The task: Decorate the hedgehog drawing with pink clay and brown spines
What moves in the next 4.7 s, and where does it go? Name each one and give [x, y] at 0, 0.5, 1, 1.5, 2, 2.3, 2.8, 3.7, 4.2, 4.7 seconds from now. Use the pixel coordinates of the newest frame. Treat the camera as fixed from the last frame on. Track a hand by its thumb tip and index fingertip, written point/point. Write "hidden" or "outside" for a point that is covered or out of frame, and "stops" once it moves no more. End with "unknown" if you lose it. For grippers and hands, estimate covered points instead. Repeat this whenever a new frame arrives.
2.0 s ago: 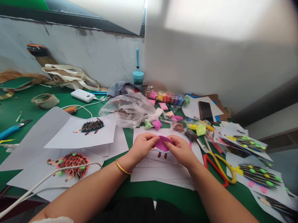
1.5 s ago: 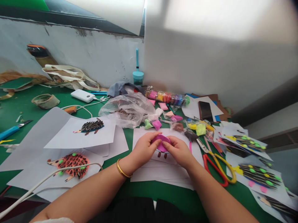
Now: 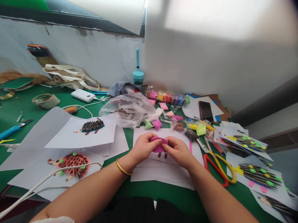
flattened pink clay piece: [159, 144] [161, 142] [164, 140] [162, 141] [161, 144] [161, 144] [163, 141] [163, 145] stops
left hand: [163, 140]/[161, 142] [164, 141]/[162, 139] [163, 138]/[161, 140] [159, 133]/[160, 135] [162, 137]/[161, 137] [162, 138]/[161, 138] [162, 140]/[159, 131] [154, 151]/[158, 140] [153, 153]/[161, 143] [154, 153]/[163, 147]
right hand: [161, 144]/[161, 146] [163, 142]/[162, 144] [164, 141]/[163, 141] [162, 144]/[162, 146] [163, 142]/[163, 149] [162, 143]/[163, 149] [168, 137]/[166, 137] [168, 143]/[166, 142] [167, 141]/[165, 140] [172, 141]/[168, 139]

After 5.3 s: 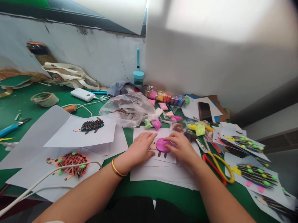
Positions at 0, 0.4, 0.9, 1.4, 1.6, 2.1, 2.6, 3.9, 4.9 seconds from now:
right hand: [165, 144]/[162, 139] [160, 145]/[160, 133] [164, 146]/[159, 143] [163, 156]/[157, 152] [164, 154]/[157, 151] [164, 152]/[158, 150] [162, 153]/[156, 149] [166, 141]/[161, 137] [166, 143]/[157, 139]

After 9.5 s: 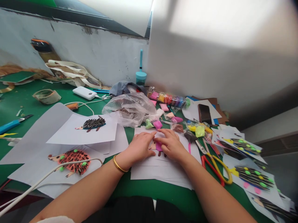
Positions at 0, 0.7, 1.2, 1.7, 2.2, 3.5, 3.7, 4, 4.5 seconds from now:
right hand: [164, 144]/[154, 139] [170, 143]/[160, 139] [168, 145]/[157, 139] [173, 144]/[163, 139] [172, 143]/[162, 137] [180, 145]/[169, 141] [180, 146]/[169, 144] [181, 149]/[170, 145] [182, 152]/[170, 148]

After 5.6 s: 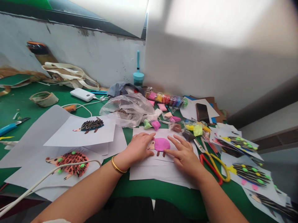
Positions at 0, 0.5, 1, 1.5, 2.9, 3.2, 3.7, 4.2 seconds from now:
right hand: [177, 156]/[164, 153] [174, 156]/[161, 152] [171, 156]/[159, 152] [166, 156]/[156, 151] [164, 146]/[155, 141] [162, 145]/[153, 141] [165, 142]/[156, 137] [166, 143]/[157, 139]

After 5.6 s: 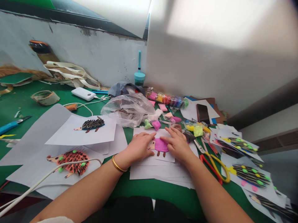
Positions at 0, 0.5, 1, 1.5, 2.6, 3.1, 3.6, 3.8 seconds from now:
right hand: [170, 143]/[160, 138] [176, 143]/[166, 140] [179, 150]/[169, 144] [178, 156]/[168, 151] [171, 158]/[161, 153] [167, 157]/[157, 151] [165, 158]/[155, 150] [165, 155]/[155, 147]

